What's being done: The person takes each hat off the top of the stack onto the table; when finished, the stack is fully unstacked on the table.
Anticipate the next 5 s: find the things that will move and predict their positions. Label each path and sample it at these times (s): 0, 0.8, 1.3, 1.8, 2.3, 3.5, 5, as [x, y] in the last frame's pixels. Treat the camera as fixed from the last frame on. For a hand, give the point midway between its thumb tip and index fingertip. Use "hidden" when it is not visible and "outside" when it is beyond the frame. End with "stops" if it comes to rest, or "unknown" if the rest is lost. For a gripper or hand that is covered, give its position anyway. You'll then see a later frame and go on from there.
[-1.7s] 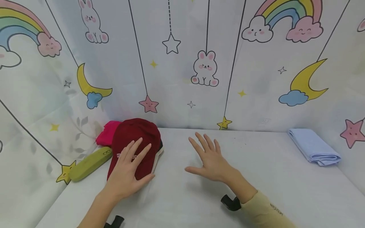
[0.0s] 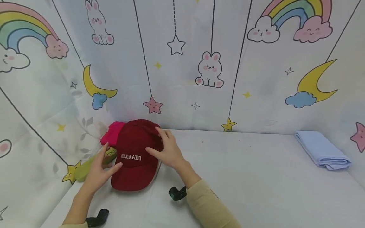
dark red COLORADO cap: [136, 152] [136, 153] [136, 153] [137, 153] [136, 148] [173, 126] [193, 142]
left hand: [115, 153] [119, 160] [121, 162] [122, 164] [119, 158] [156, 132] [180, 149]
right hand: [152, 138] [148, 146] [146, 145] [146, 145] [148, 140] [190, 116] [206, 135]

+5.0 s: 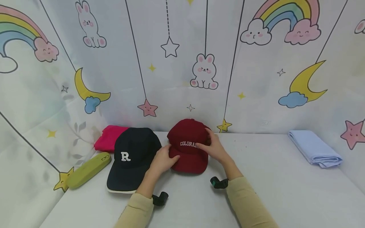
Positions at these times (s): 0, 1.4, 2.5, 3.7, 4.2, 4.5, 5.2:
left hand: [176, 152] [164, 148] [127, 141] [116, 156] [118, 158] [119, 160] [117, 165]
right hand: [201, 136] [198, 141] [197, 138] [196, 134] [180, 130] [166, 132] [144, 150]

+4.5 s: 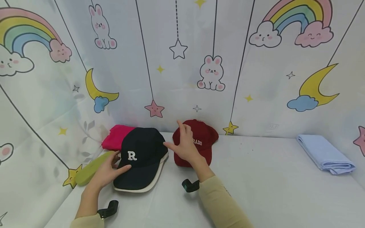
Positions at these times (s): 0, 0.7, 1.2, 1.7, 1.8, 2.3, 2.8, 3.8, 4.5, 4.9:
black cap with white R: [139, 157] [138, 157] [139, 157] [138, 154] [138, 153] [139, 148] [145, 141] [189, 131] [226, 132] [236, 138]
left hand: [125, 159] [124, 164] [125, 164] [125, 159] [124, 158] [124, 152] [129, 146] [175, 136] [210, 136] [221, 143]
right hand: [172, 132] [151, 150] [150, 150] [151, 146] [151, 145] [154, 139] [161, 132] [207, 123] [246, 124] [255, 129]

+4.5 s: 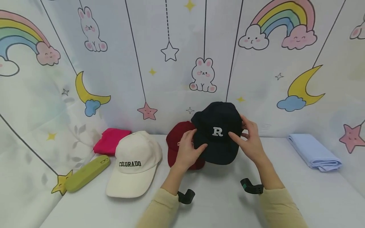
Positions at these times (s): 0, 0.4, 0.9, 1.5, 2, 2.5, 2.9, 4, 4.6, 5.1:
black cap with white R: [218, 132] [228, 138] [231, 146] [230, 148] [226, 143] stops
left hand: [202, 137] [214, 143] [217, 154] [210, 155] [193, 154] [176, 159] [155, 155] [115, 154] [118, 163] [118, 166]
right hand: [237, 125] [246, 130] [245, 137] [241, 144] [240, 145] [239, 143] [237, 141] [236, 138] [236, 131] [218, 123]

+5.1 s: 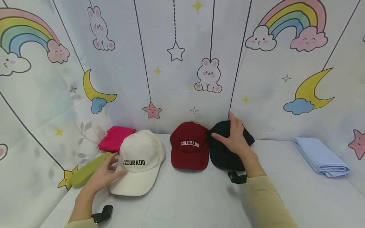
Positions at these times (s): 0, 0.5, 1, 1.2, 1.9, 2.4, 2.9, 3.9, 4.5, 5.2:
cream COLORADO cap: [139, 161] [139, 161] [139, 161] [138, 161] [139, 161] [139, 159] [138, 156] [145, 144] [168, 144] [199, 142]
left hand: [122, 163] [122, 165] [123, 165] [123, 165] [125, 165] [126, 163] [123, 159] [129, 148] [152, 150] [181, 145]
right hand: [223, 124] [184, 128] [156, 147] [154, 153] [152, 157] [153, 153] [153, 150] [162, 137] [183, 139] [213, 138]

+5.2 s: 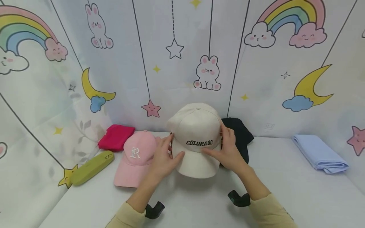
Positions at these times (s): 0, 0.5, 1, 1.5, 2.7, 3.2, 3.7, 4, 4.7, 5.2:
cream COLORADO cap: [198, 140] [227, 136] [258, 137] [285, 144] [280, 158] [279, 157] [275, 151] stops
left hand: [180, 143] [207, 138] [237, 140] [264, 148] [258, 160] [233, 155] [206, 151] [187, 148] [136, 142] [126, 153]
right hand: [212, 136] [240, 134] [273, 136] [303, 143] [297, 157] [297, 155] [294, 151] [292, 149] [288, 146] [289, 146]

